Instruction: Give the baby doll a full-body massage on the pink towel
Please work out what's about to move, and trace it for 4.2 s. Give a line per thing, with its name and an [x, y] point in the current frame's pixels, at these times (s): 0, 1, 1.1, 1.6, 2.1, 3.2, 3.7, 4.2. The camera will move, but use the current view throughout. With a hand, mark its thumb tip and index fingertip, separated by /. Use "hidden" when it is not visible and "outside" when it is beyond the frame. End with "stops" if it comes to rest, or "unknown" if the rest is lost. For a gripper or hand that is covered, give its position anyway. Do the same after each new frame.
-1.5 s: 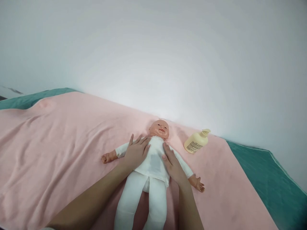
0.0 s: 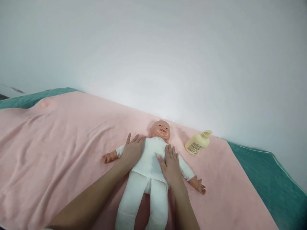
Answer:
baby doll in white outfit: [152, 168] [151, 171] [151, 173] [151, 173] [151, 171] [151, 176] stops
left hand: [138, 144]/[145, 137] [142, 141]/[147, 136] [137, 139]/[143, 135] [113, 151]/[112, 143] [110, 159]/[108, 155] [150, 173]/[159, 161] [151, 175]/[157, 163] [150, 175]/[155, 166]
right hand: [158, 154]/[166, 145] [174, 156]/[170, 151] [183, 168]/[176, 162] [196, 190]/[200, 182] [194, 188]/[205, 182] [162, 183]/[158, 178] [162, 183]/[159, 176] [161, 183]/[156, 178]

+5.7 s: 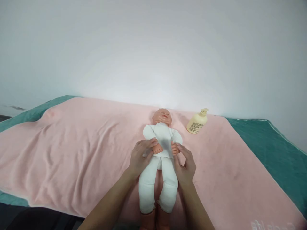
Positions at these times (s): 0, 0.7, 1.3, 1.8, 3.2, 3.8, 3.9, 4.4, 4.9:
left hand: [151, 148]/[155, 143] [148, 145]/[147, 138] [120, 138]/[120, 136] [135, 137]/[131, 132] [122, 135]/[122, 132] [122, 137]/[121, 134] [124, 135]/[123, 132] [154, 150]/[160, 146] [157, 151]/[162, 147]
right hand: [176, 153]/[178, 146] [179, 150]/[182, 143] [203, 150]/[206, 148] [196, 148]/[205, 144] [200, 148]/[205, 145] [201, 148]/[207, 146] [200, 148]/[207, 145] [172, 153]/[171, 147] [170, 154]/[167, 149]

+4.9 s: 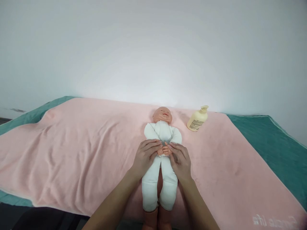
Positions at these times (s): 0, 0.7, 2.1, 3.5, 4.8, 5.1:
left hand: [158, 149]/[163, 145] [119, 138]/[122, 136] [157, 150]/[163, 146] [125, 134]/[125, 132] [145, 141]/[143, 134] [123, 135]/[122, 134]
right hand: [171, 152]/[168, 147] [202, 147]/[206, 146] [170, 152]/[166, 148] [201, 146]/[207, 143] [186, 146]/[193, 140] [203, 146]/[205, 145]

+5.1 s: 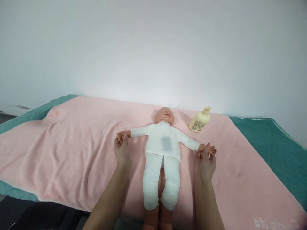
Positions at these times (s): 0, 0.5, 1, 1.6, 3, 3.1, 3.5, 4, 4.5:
left hand: [126, 134]/[124, 133] [123, 137]/[124, 136] [153, 146]/[156, 141] [159, 148]/[165, 145] [130, 129]/[130, 126] [133, 126]/[133, 123] [144, 111]/[143, 111] [150, 114]/[149, 116] [148, 113]/[144, 109]
right hand: [205, 147]/[207, 146] [205, 147]/[207, 147] [182, 149]/[187, 142] [172, 151]/[169, 146] [206, 144]/[206, 140] [204, 141]/[204, 136] [194, 120]/[190, 118] unknown

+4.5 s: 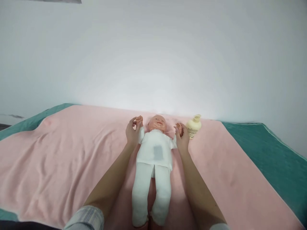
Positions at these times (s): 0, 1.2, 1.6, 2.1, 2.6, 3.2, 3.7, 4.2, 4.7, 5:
left hand: [139, 122]/[136, 118] [127, 151]/[121, 137] [139, 121]/[139, 121] [142, 122]/[141, 125] [139, 125]/[135, 120] [125, 163]/[121, 152] [127, 157]/[124, 148] [138, 123]/[137, 121] [142, 124]/[142, 126] [143, 125]/[140, 119]
right hand: [177, 128]/[179, 123] [183, 158]/[185, 149] [180, 125]/[178, 124] [173, 124]/[170, 128] [174, 128]/[177, 124] [176, 171]/[180, 159] [185, 160]/[187, 151] [177, 126]/[174, 125] [174, 125]/[170, 129] [176, 127]/[173, 124]

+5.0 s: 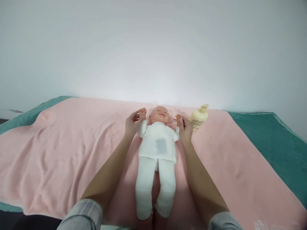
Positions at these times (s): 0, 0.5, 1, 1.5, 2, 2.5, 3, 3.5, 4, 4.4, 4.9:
left hand: [144, 117]/[141, 111] [129, 148]/[122, 137] [127, 158]/[125, 149] [132, 125]/[128, 118] [141, 113]/[142, 114] [140, 113]/[140, 113] [134, 124]/[129, 116] [119, 142]/[116, 138] [116, 131]/[117, 131] [114, 132]/[117, 132] [118, 135]/[117, 131]
right hand: [181, 118]/[178, 115] [189, 152]/[192, 143] [185, 169]/[184, 157] [192, 132]/[191, 126] [180, 115]/[177, 117] [180, 115]/[178, 116] [187, 128]/[189, 122] [201, 151]/[204, 146] [201, 139]/[201, 139] [205, 138]/[202, 138] [203, 140]/[203, 138]

